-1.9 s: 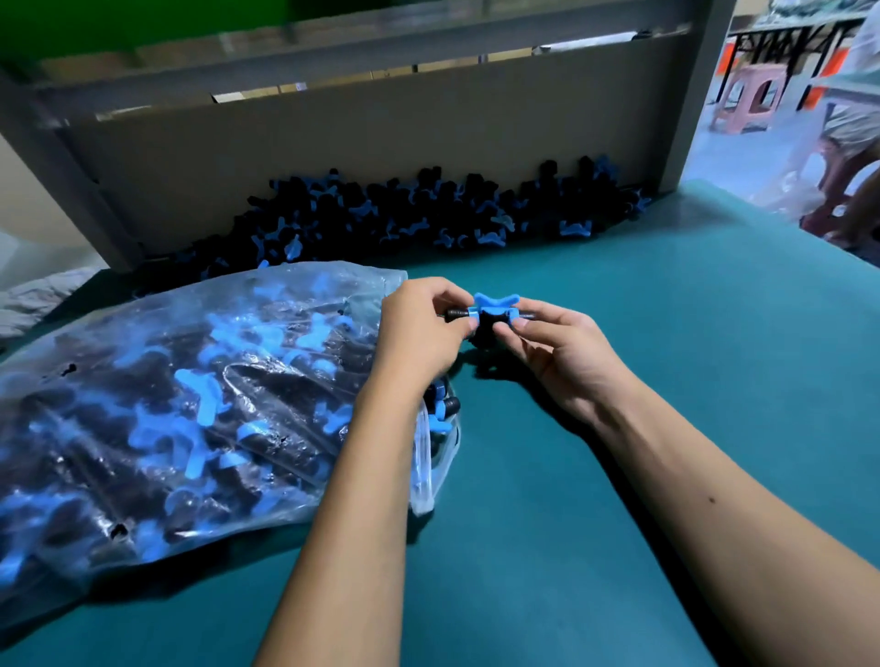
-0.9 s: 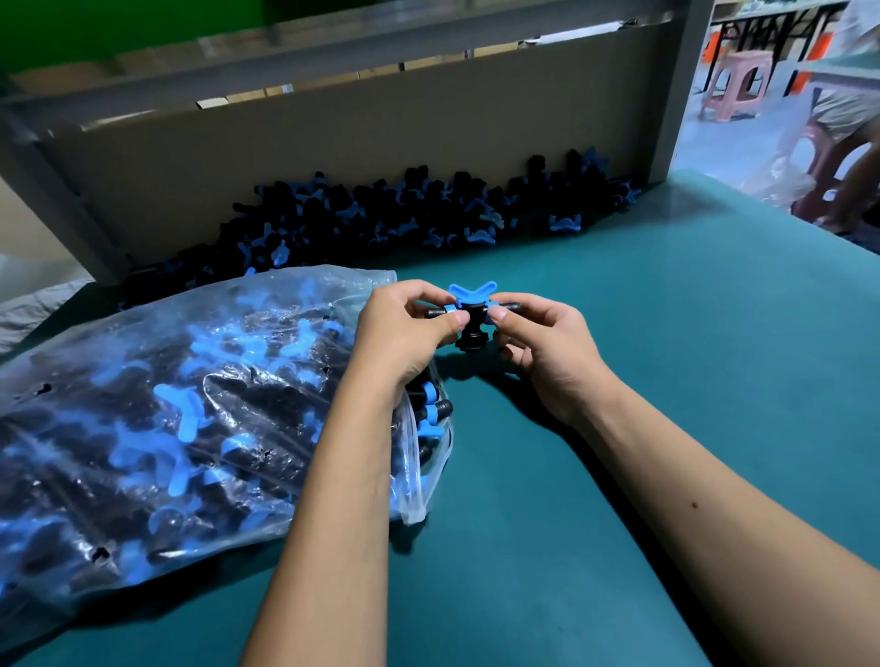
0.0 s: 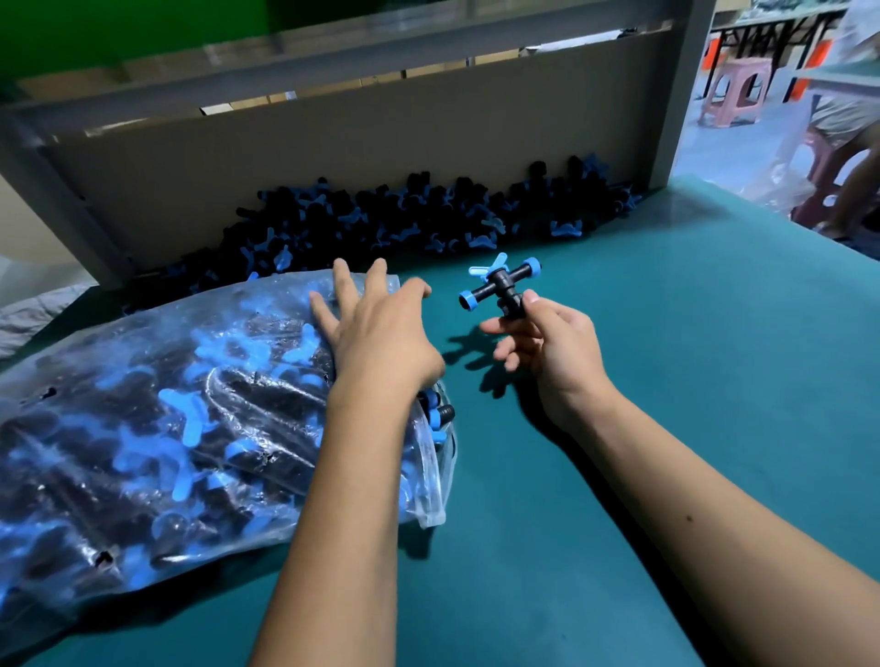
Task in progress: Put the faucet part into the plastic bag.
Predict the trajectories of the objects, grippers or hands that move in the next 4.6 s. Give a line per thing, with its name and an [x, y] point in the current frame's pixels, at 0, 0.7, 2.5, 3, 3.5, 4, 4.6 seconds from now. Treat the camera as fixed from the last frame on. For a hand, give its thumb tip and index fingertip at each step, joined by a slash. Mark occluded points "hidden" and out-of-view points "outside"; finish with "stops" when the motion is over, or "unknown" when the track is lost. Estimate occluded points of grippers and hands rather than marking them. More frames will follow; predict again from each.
black faucet valve with blue handle: [500, 282] [481, 296] hidden hidden hidden hidden hidden
left hand: [421, 360]/[426, 288] [387, 343]/[419, 282] [403, 288]/[432, 241] [488, 240]/[477, 247] [463, 253]/[440, 211] [473, 266]/[455, 231] [514, 306]/[484, 294]
right hand: [524, 295]/[504, 315] [506, 303]/[494, 317] [398, 324]/[398, 324] [475, 266]/[484, 249] [465, 259]/[463, 195] [460, 273]/[463, 248] [512, 310]/[508, 302]

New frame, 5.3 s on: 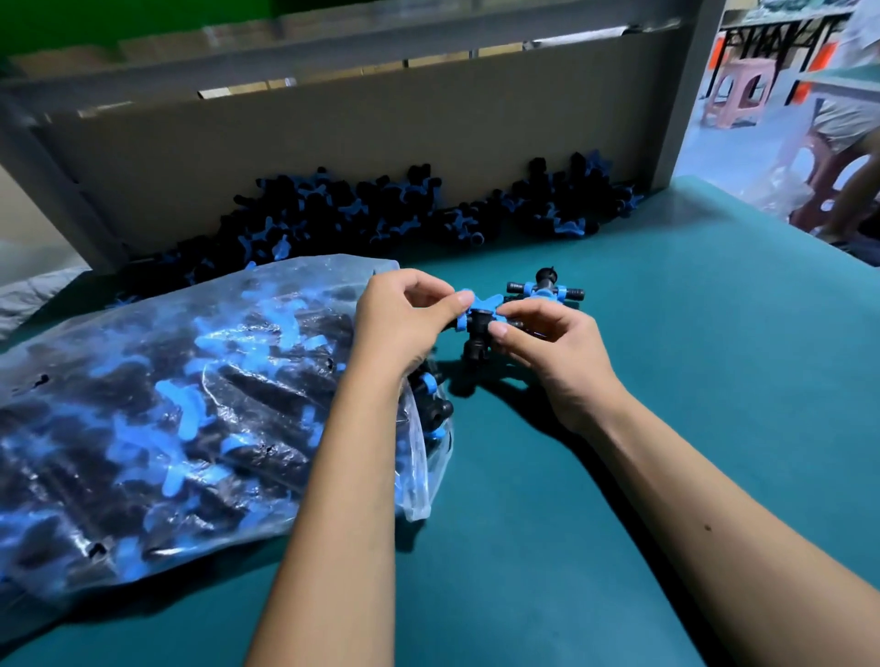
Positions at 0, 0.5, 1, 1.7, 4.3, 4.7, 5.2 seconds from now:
clear plastic bag of faucet parts: [206, 415] [206, 415] [206, 415] [206, 415] [178, 423] [174, 430] [169, 433]
black faucet valve with blue handle: [480, 318] [484, 313] [490, 313] [480, 292] hidden hidden hidden
left hand: [469, 298]/[456, 300] [446, 305]/[447, 303] [484, 320]/[473, 306] [483, 293]/[459, 300] [402, 312]/[476, 282] [398, 291]/[466, 231] [408, 306]/[477, 269]
right hand: [492, 327]/[498, 317] [512, 308]/[512, 306] [505, 314]/[504, 311] [484, 322]/[508, 318] unknown

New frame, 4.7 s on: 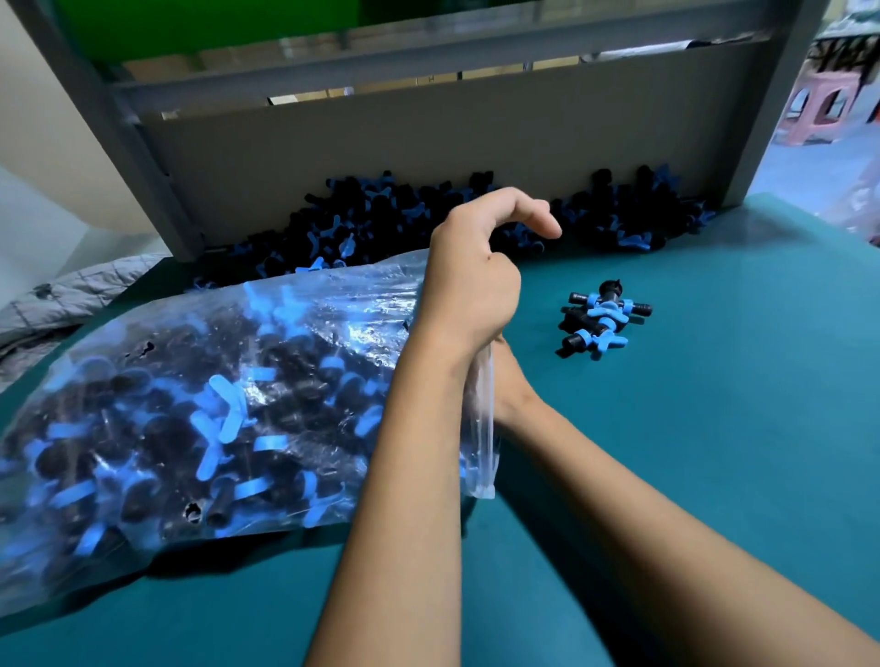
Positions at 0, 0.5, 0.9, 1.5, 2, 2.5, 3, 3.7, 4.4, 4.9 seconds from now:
clear plastic bag of faucet parts: [247, 410] [246, 411] [252, 409] [277, 397] [277, 397] [277, 397] [277, 397] [277, 397] [244, 406] [249, 410]
black faucet valve with blue handle: [593, 337] [593, 337] [576, 336] [556, 337] [553, 327] [560, 310] [562, 312] [582, 283] hidden hidden
left hand: [478, 293]/[552, 238] [485, 309]/[557, 277] [497, 318]/[538, 305] [556, 343]/[550, 324] [529, 334]/[527, 318] [516, 311]/[512, 300] [521, 314]/[515, 306] [528, 302]/[508, 254] [481, 278]/[550, 221] [477, 262]/[546, 209]

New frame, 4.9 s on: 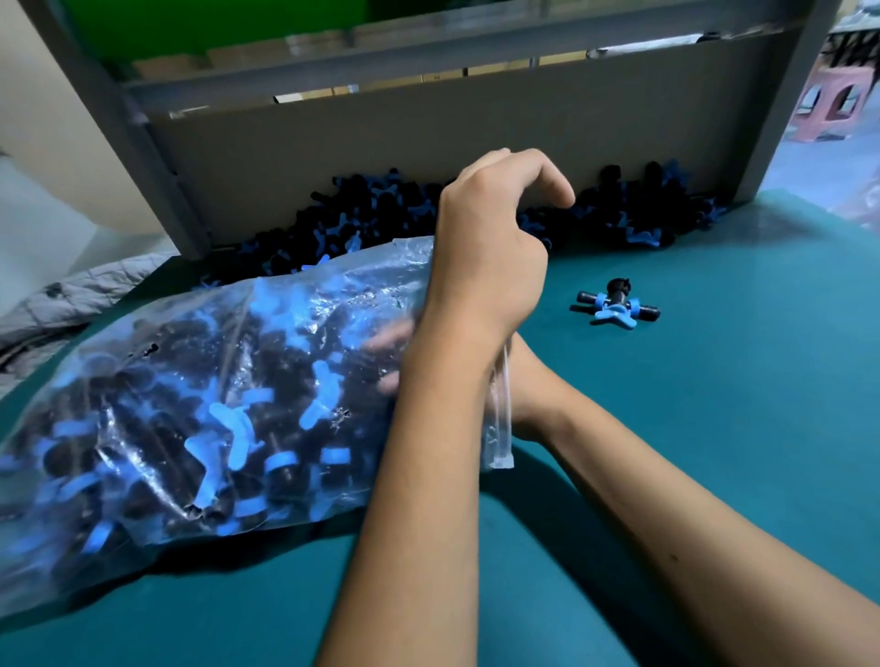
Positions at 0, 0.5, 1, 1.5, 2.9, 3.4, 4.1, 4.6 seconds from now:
clear plastic bag of faucet parts: [254, 406] [274, 396] [283, 391] [283, 391] [283, 391] [283, 391] [268, 402] [257, 405]
black faucet valve with blue handle: [617, 305] [618, 304] [566, 323] [568, 313] [563, 281] [593, 285] hidden hidden
left hand: [485, 256]/[555, 202] [504, 298]/[554, 284] [499, 317]/[533, 296] [553, 326]/[546, 309] [549, 290]/[529, 297] [527, 302]/[508, 262] [481, 269]/[540, 205] [489, 264]/[550, 194]
right hand: [433, 368]/[438, 353] [614, 330]/[609, 305] [595, 321]/[592, 315] [594, 310]/[582, 311] [574, 313]/[590, 315] [616, 304]/[589, 311] [462, 365]/[470, 357] [431, 401]/[415, 349]

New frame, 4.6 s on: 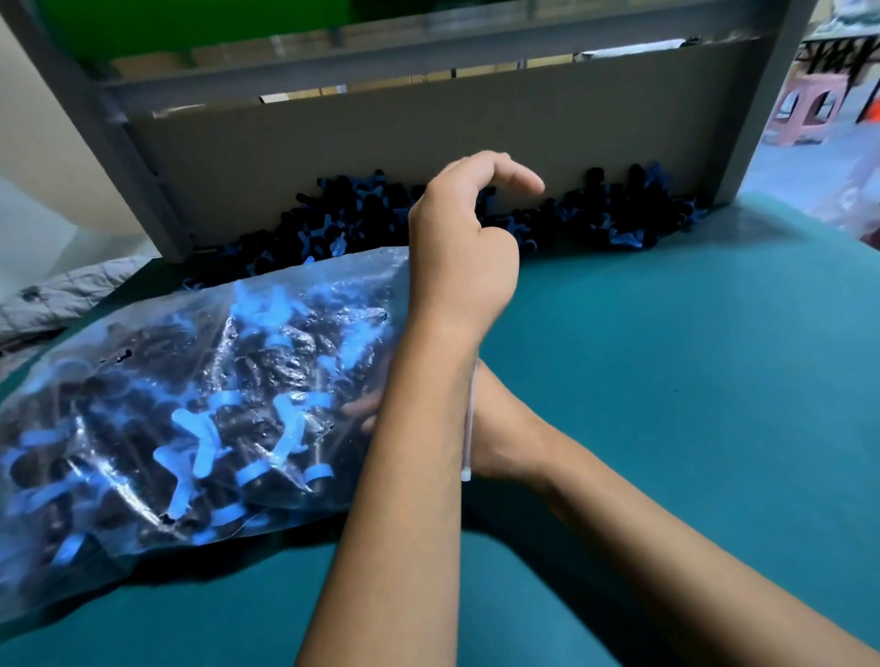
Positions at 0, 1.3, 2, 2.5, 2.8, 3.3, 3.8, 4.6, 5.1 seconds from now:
clear plastic bag of faucet parts: [234, 410] [280, 393] [280, 393] [280, 393] [280, 393] [280, 393] [280, 393] [248, 409] [239, 412]
black faucet valve with blue handle: hidden [515, 260] [556, 311] [556, 307] [552, 315] [560, 298] [554, 290] hidden hidden
left hand: [470, 265]/[530, 195] [474, 319]/[492, 300] [528, 329]/[523, 320] [527, 324]/[518, 311] [541, 332]/[533, 320] [538, 309]/[519, 316] [546, 285]/[515, 285] [423, 265]/[492, 203] [451, 263]/[507, 215]
right hand: [414, 403]/[399, 351] [513, 285]/[519, 280] [586, 308]/[580, 301] [578, 308]/[587, 302] [569, 314]/[574, 310] [597, 293]/[603, 296] [578, 299]/[565, 306] [453, 355]/[458, 336] [430, 392]/[425, 410]

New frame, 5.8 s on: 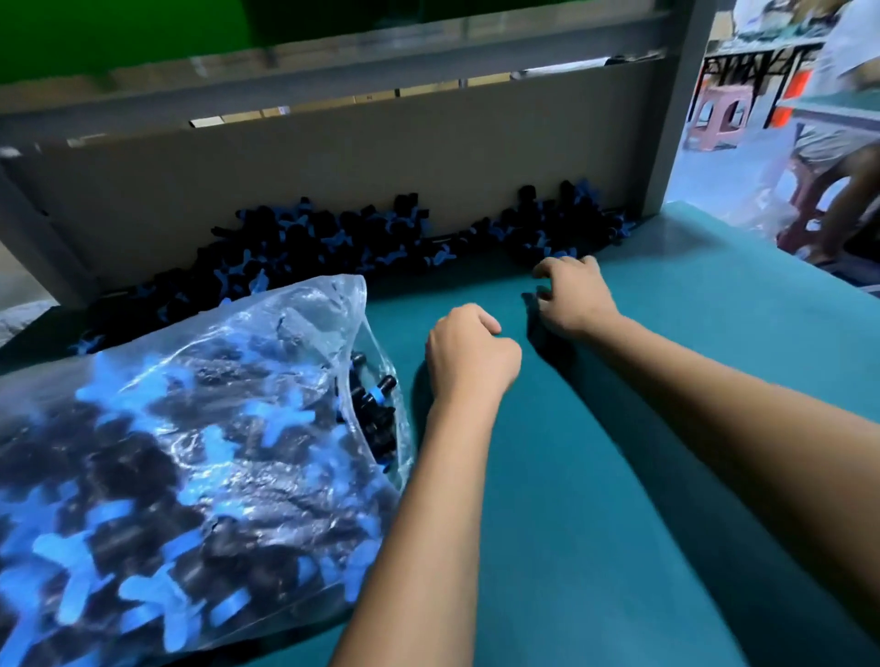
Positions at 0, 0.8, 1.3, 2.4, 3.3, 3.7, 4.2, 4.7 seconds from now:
clear plastic bag of faucet parts: [193, 474] [193, 474] [193, 474] [193, 474] [133, 502] [127, 501] [148, 490] [230, 458]
black faucet valve with blue handle: [561, 256] [533, 329] [497, 369] [519, 320] hidden hidden hidden hidden
left hand: [486, 350]/[502, 326] [465, 365]/[465, 327] [477, 384]/[479, 363] [513, 319]/[493, 327] [378, 359]/[461, 282] [390, 351]/[458, 282] [401, 350]/[457, 296] [489, 309]/[495, 287]
right hand: [539, 293]/[540, 275] [529, 340]/[525, 320] [515, 370]/[508, 362] [550, 325]/[554, 319] [397, 442]/[395, 428] [353, 496]/[366, 493] [378, 466]/[384, 473] [513, 307]/[515, 296]

